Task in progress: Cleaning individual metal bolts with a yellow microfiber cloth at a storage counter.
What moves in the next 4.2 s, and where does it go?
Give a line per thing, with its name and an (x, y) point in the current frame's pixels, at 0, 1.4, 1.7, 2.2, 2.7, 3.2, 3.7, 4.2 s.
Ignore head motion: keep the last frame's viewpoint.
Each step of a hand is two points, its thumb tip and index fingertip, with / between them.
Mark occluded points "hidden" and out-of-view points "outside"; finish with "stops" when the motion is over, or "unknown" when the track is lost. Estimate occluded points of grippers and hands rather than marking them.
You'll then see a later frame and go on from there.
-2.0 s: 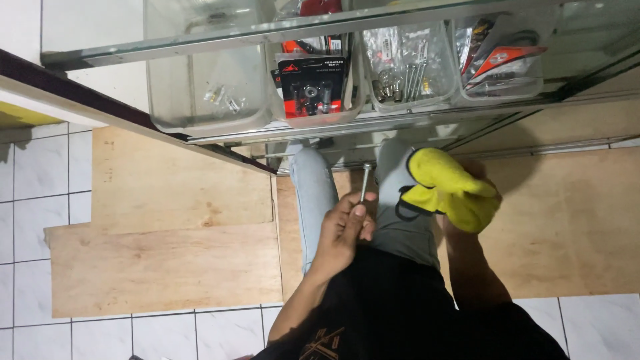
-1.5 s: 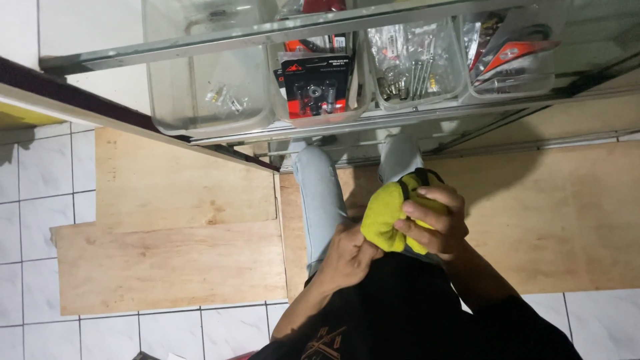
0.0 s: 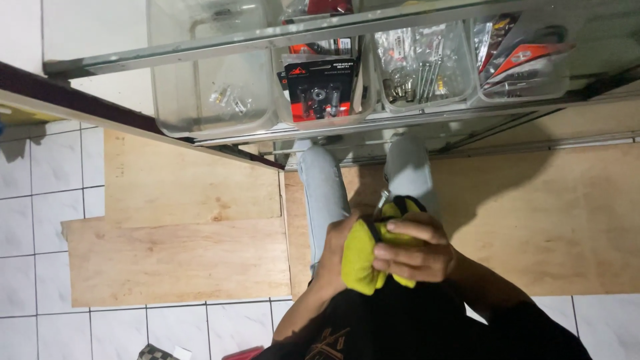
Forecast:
yellow microfiber cloth: (375, 248) (388, 223) (368, 238) (388, 209) (406, 195) (385, 215) (370, 242) (418, 189)
long silver bolt: (380, 205) hidden (375, 209) (366, 205) (378, 214) (380, 210) (382, 206) (366, 206)
left hand: (387, 235)/(384, 233) (373, 228)/(375, 231) (373, 239)/(370, 246) (361, 217)/(375, 230) (371, 228)/(386, 233) (375, 233)/(384, 243) (369, 230)/(376, 241) (368, 222)/(373, 209)
right hand: (377, 261)/(373, 261) (405, 242)/(395, 218) (378, 251)/(363, 245) (383, 227)/(389, 226) (410, 204)/(404, 189) (389, 219)/(386, 215) (377, 252)/(370, 252) (416, 195)/(422, 188)

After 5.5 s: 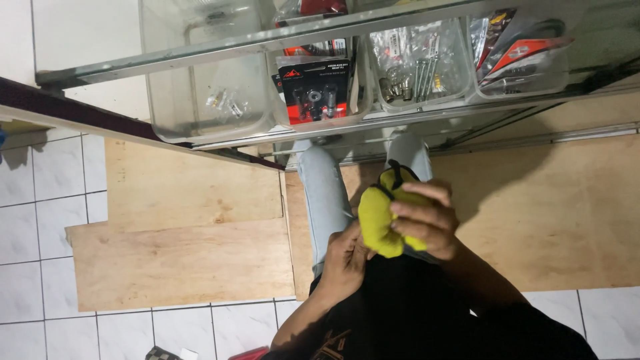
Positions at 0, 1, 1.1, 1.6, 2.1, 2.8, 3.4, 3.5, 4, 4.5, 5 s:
yellow microfiber cloth: (384, 216) (381, 210) (389, 205) (355, 232) (374, 198) (373, 207) (364, 230) (377, 210) (368, 246) (391, 203) (374, 223)
long silver bolt: hidden hidden (373, 219) (354, 190) (362, 212) hidden hidden hidden (363, 198) (373, 221) (375, 212)
left hand: (374, 233)/(382, 237) (367, 229)/(374, 253) (368, 227)/(378, 245) (355, 217)/(365, 215) (362, 220)/(374, 224) (371, 231)/(373, 241) (364, 244)/(367, 253) (371, 242)/(377, 246) (362, 226)/(372, 233) (381, 238)/(383, 239) (370, 241)/(372, 245)
right hand: (378, 230)/(390, 221) (387, 222)/(385, 216) (384, 215)/(392, 199) (363, 251)/(354, 243) (377, 202)/(379, 194) (375, 214)/(376, 213) (362, 243)/(366, 238) (366, 213)/(382, 206) (386, 258)/(376, 250) (380, 209)/(393, 195) (370, 238)/(377, 231)

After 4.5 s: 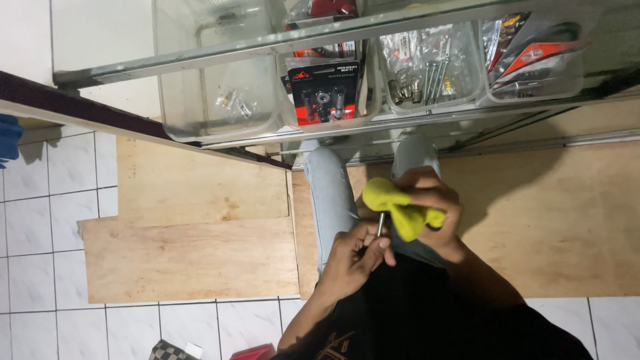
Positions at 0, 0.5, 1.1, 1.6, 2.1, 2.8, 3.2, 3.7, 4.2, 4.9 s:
yellow microfiber cloth: (400, 207) (382, 226) (376, 244) (407, 204) (385, 230) (379, 224) (361, 246) (401, 223) stops
long silver bolt: (381, 224) (383, 215) (385, 205) (379, 228) hidden hidden (363, 198) (369, 220) hidden hidden
left hand: (389, 242)/(391, 243) (377, 244)/(380, 248) (379, 245)/(379, 237) (385, 241)/(390, 241) (383, 251)/(377, 267) (371, 248)/(373, 259) (366, 226)/(375, 238) (368, 231)/(376, 220) (384, 248)/(388, 246) (378, 241)/(388, 251)
right hand: (389, 212)/(402, 199) (377, 241)/(385, 235) (374, 254)/(375, 259) (407, 212)/(415, 194) (387, 237)/(389, 234) (380, 230)/(379, 229) (375, 258)/(362, 254) (407, 233)/(411, 222) (395, 243)/(398, 228) (413, 240)/(407, 218)

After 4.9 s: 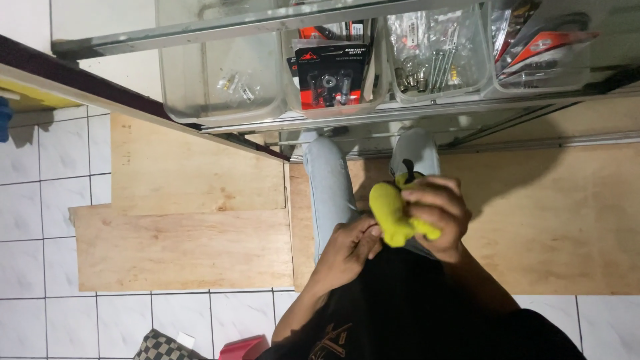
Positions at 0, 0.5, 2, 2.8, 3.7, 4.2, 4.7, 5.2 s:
yellow microfiber cloth: (397, 213) (378, 235) (369, 227) (374, 225) (390, 210) (373, 257) (396, 213) (374, 246)
long silver bolt: hidden (376, 203) (377, 195) (382, 198) (372, 195) (366, 194) (372, 222) (380, 214)
left hand: (377, 229)/(387, 238) (378, 222)/(377, 220) (374, 219)/(373, 233) (366, 237)/(372, 225) (371, 218)/(374, 239) (363, 216)/(365, 229) (368, 226)/(378, 241) (377, 244)/(375, 233)
right hand: (413, 229)/(406, 207) (378, 245)/(381, 237) (372, 244)/(373, 233) (372, 233)/(370, 233) (393, 227)/(392, 219) (391, 269)/(380, 260) (392, 214)/(403, 213) (376, 255)/(373, 254)

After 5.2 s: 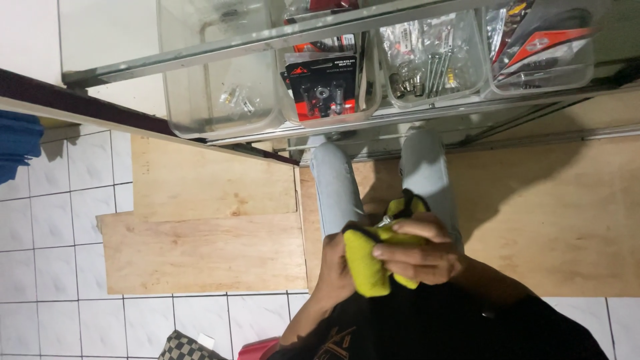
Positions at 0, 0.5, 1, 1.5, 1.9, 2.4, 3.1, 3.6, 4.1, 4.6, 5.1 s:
yellow microfiber cloth: (377, 254) (385, 258) (403, 230) (406, 183) (384, 190) (398, 200) (415, 179) (430, 189) (415, 185) (421, 180) (388, 222)
long silver bolt: (383, 222) (374, 207) hidden hidden hidden hidden hidden hidden hidden hidden hidden
small clear bag of metal parts: (235, 100) (235, 100) (235, 100) (235, 100) (235, 100) (235, 100) (255, 100) (266, 99) (218, 106) (328, 210) (358, 221)
left hand: (380, 252)/(378, 241) (374, 232)/(376, 233) (380, 235)/(378, 254) (413, 148)/(407, 148) (429, 76)/(417, 74) (450, 102)/(433, 100) (266, 112)/(241, 77) (271, 107)/(264, 98) (239, 124)/(229, 105) (319, 202)/(329, 208) (349, 225)/(360, 210)
right hand: (380, 263)/(376, 263) (391, 265)/(397, 260) (404, 235)/(409, 232) (418, 172)/(417, 165) (395, 183)/(395, 171) (394, 197)/(401, 179) (417, 173)/(412, 167) (430, 193)/(430, 182) (415, 178)/(413, 174) (436, 200)/(424, 184) (394, 227)/(391, 220)

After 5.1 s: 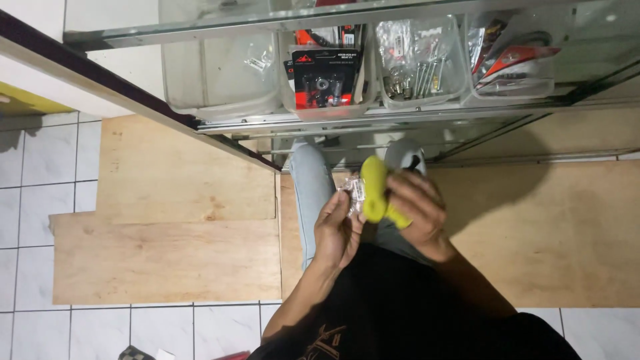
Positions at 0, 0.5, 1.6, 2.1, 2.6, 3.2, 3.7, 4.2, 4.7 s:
yellow microfiber cloth: (381, 194) (367, 214) (404, 182) (348, 220) (365, 191) (397, 222) (356, 213) (395, 192) (405, 205)
small clear bag of metal parts: (352, 194) hidden (363, 201) (357, 180) (350, 186) (343, 193) (338, 185) (343, 195) (335, 190)
left hand: (342, 198)/(353, 184) (359, 212)/(364, 186) (359, 218)/(364, 188) (315, 196)/(353, 175) (330, 203)/(352, 183) (334, 197)/(345, 182) (330, 195)/(342, 182) (334, 196)/(344, 183) (327, 192)/(337, 175)
right hand: (387, 197)/(384, 193) (378, 230)/(365, 224) (413, 186)/(404, 181) (360, 232)/(346, 223) (378, 206)/(369, 192) (408, 224)/(395, 212) (357, 226)/(358, 220) (395, 198)/(405, 177) (405, 210)/(413, 184)

